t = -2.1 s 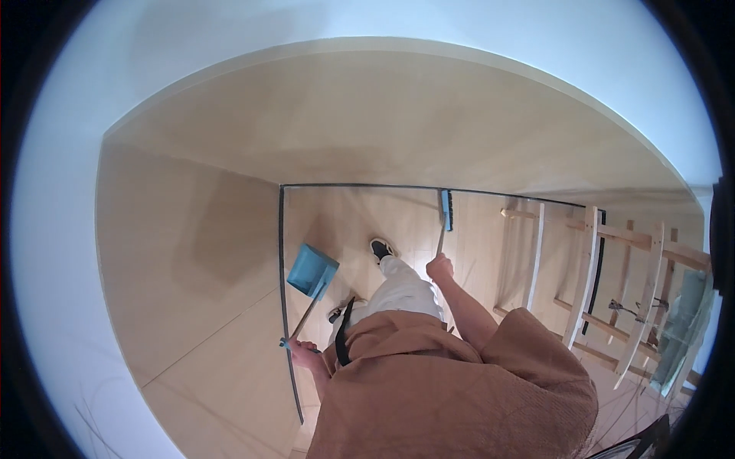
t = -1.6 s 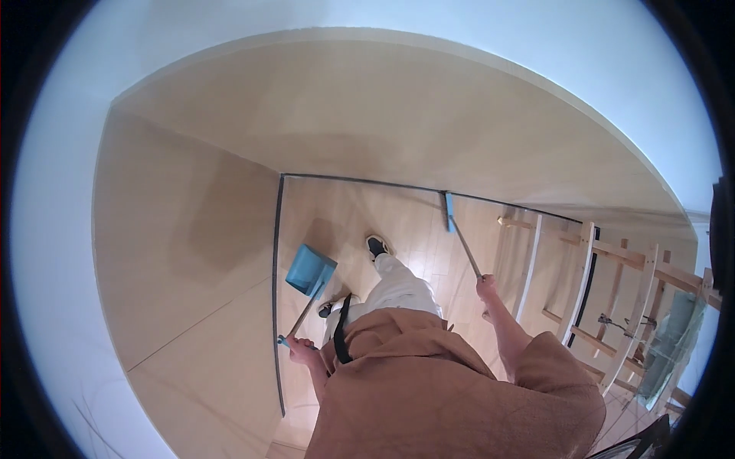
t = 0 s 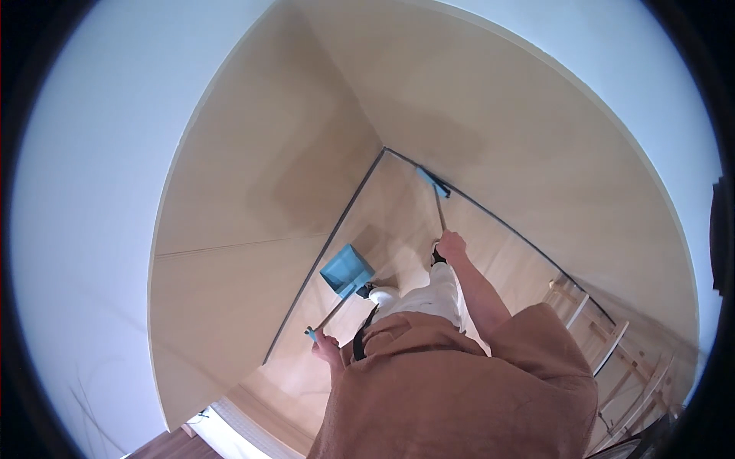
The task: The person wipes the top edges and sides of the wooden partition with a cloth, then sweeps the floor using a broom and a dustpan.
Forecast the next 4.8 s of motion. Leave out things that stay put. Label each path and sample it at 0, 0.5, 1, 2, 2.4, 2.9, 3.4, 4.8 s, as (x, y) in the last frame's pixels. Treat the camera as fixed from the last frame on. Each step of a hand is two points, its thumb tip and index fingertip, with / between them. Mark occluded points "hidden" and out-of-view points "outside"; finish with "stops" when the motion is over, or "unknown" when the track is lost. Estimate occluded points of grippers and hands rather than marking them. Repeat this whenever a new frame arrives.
blue broom: (434, 186) (425, 203) (403, 224) (370, 208) (368, 148) (354, 223) (377, 203) (341, 245)
blue long-handled dustpan: (347, 272) (362, 275) (356, 277) (324, 316) (329, 307) (325, 317) (329, 285) (326, 299)
left hand: (318, 329)/(326, 338) (341, 332)/(347, 342) (337, 335)/(345, 344) (317, 357)/(328, 359) (315, 363)/(327, 363) (320, 342)/(329, 353) (334, 313)/(329, 320) (324, 320)/(320, 323)
right hand: (444, 240)/(446, 240) (480, 247)/(485, 243) (468, 256)/(473, 253) (428, 227)/(434, 222) (413, 184)/(415, 179) (429, 243)/(433, 239) (422, 230)/(432, 234) (421, 286)/(425, 279)

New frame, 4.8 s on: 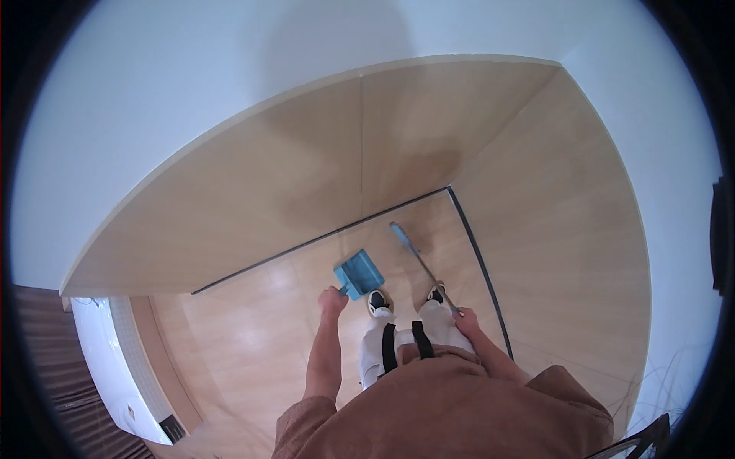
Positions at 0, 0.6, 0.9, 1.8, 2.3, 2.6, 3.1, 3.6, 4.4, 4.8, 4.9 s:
blue broom: (405, 240) (478, 247) (441, 243) (427, 261) (384, 299) (330, 315) (277, 314) (212, 347) (229, 300) (197, 355) (188, 364)
blue long-handled dustpan: (359, 274) (351, 307) (349, 354) (412, 425) (340, 445) (325, 452) (332, 452) outside (205, 436) (204, 448) (209, 452)
left hand: (342, 293)/(334, 293) (357, 372)/(359, 379) (380, 395)/(387, 398) (429, 431)/(436, 432) (389, 458)/(396, 451) (372, 457)/(375, 454) outside outside outside outside outside
right hand: (453, 313)/(455, 309) (485, 283)/(487, 284) (444, 281)/(443, 281) (458, 276)/(461, 277) (389, 279)/(391, 280) (350, 296)/(351, 297) (288, 335)/(289, 338) (247, 360)/(249, 357) (236, 311)/(236, 314) (217, 384)/(215, 384) (211, 390)/(209, 389)

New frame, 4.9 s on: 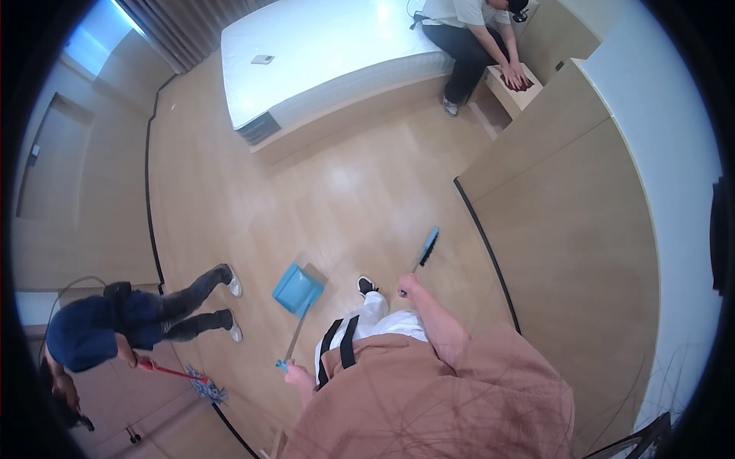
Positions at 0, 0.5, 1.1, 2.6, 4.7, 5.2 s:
blue broom: (426, 248) (460, 259) (457, 263) (360, 172) (176, 190) (208, 142)
blue long-handled dustpan: (297, 290) (295, 314) (295, 269) (267, 288) (197, 313) (186, 269)
left hand: (291, 359)/(295, 367) (294, 352)/(294, 358) (276, 334)/(285, 339) (284, 315)/(283, 322) (210, 335)/(220, 337) (188, 301)/(195, 308)
right hand: (396, 284)/(395, 280) (470, 301)/(471, 300) (449, 278)/(449, 278) (364, 198)/(365, 199) (200, 188)/(200, 188) (223, 160)/(226, 161)

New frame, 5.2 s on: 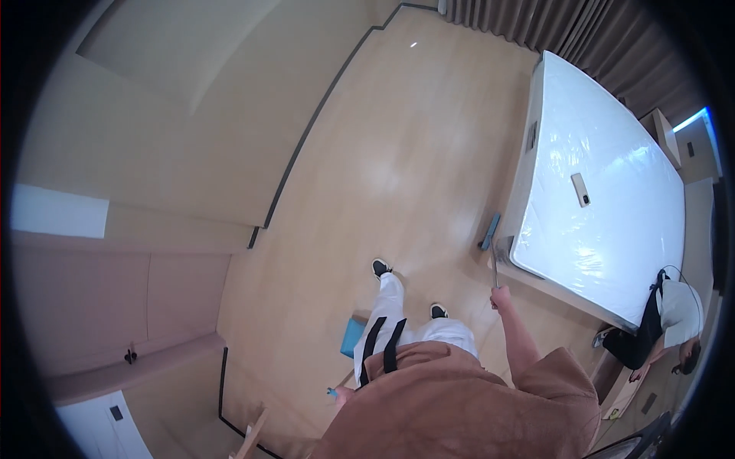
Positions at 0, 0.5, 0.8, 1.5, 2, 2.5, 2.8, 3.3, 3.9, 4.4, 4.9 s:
blue broom: (490, 234) (409, 222) (381, 186) (322, 155) (291, 202) (222, 271) (239, 238) (257, 192) (230, 232) (252, 226) (212, 240)
blue long-handled dustpan: (353, 337) (284, 271) (276, 263) (286, 303) (254, 296) (236, 314) (249, 317) (249, 310) (208, 277) (236, 304) (247, 320)
left hand: (342, 389)/(344, 397) (284, 356)/(290, 356) (281, 349)/(286, 350) (284, 344)/(292, 345) (263, 330)/(269, 329) (266, 353)/(270, 354) (265, 347)/(269, 345) (252, 342)/(258, 341) (231, 327)/(233, 327) (245, 338)/(250, 337) (255, 347)/(262, 348)
right hand: (489, 288)/(490, 292) (376, 260)/(375, 261) (345, 227)/(344, 230) (321, 189)/(320, 192) (297, 231)/(298, 233) (247, 266)/(246, 265) (270, 236)/(269, 234) (287, 198)/(286, 200) (255, 249)/(256, 249) (249, 251)/(247, 251) (222, 257)/(221, 256)

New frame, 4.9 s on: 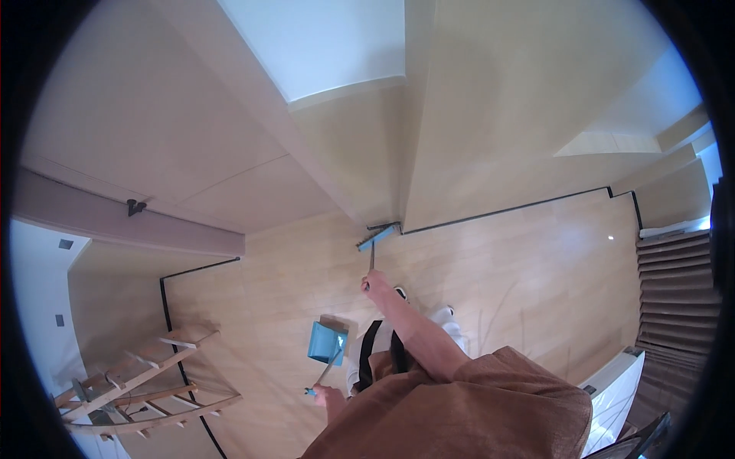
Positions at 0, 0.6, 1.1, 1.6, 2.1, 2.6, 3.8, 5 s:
blue broom: (376, 239) (397, 252) (411, 251) (370, 245) (404, 288) (403, 242) (412, 265) (538, 304)
blue long-handled dustpan: (327, 343) (321, 323) (327, 339) (333, 366) (325, 347) (327, 329) (353, 307) hidden
left hand: (321, 383)/(325, 385) (308, 388)/(315, 385) (323, 400)/(333, 401) (333, 414)/(336, 416) (326, 404)/(336, 405) (321, 382)/(327, 382) (329, 359)/(331, 363) unknown
right hand: (370, 271)/(372, 270) (365, 259)/(365, 261) (363, 280)/(362, 283) (344, 293)/(341, 295) (361, 287)/(367, 287) (396, 289)/(396, 289) (446, 310)/(442, 306) (525, 360)/(522, 361)

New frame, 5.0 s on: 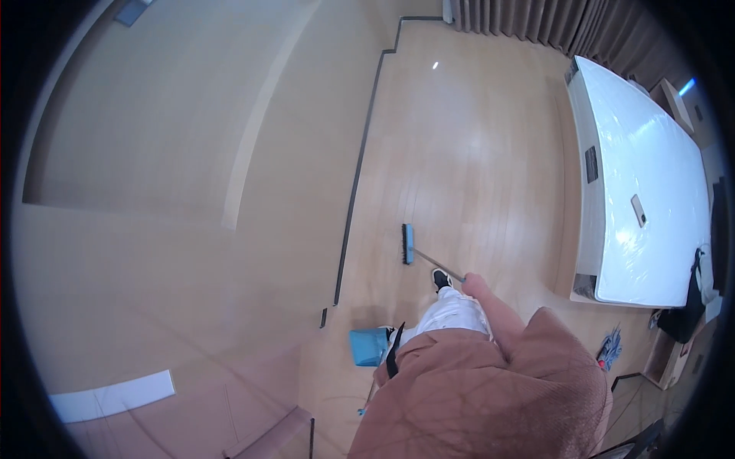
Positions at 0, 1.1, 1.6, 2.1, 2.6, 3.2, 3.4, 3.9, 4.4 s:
blue broom: (410, 246) (368, 243) (428, 204) (486, 243) (495, 330) (543, 230) (564, 183) (536, 160) (516, 174)
blue long-handled dustpan: hidden hidden hidden (371, 265) (374, 255) (383, 245) (386, 240) (389, 222) (391, 170)
right hand: (464, 281)/(466, 281) (404, 267)/(407, 269) (475, 247)/(477, 248) (494, 321)/(497, 324) (481, 370)/(483, 370) (534, 279)/(535, 281) (560, 233)/(561, 235) (524, 209)/(524, 213) (510, 230)/(512, 235)

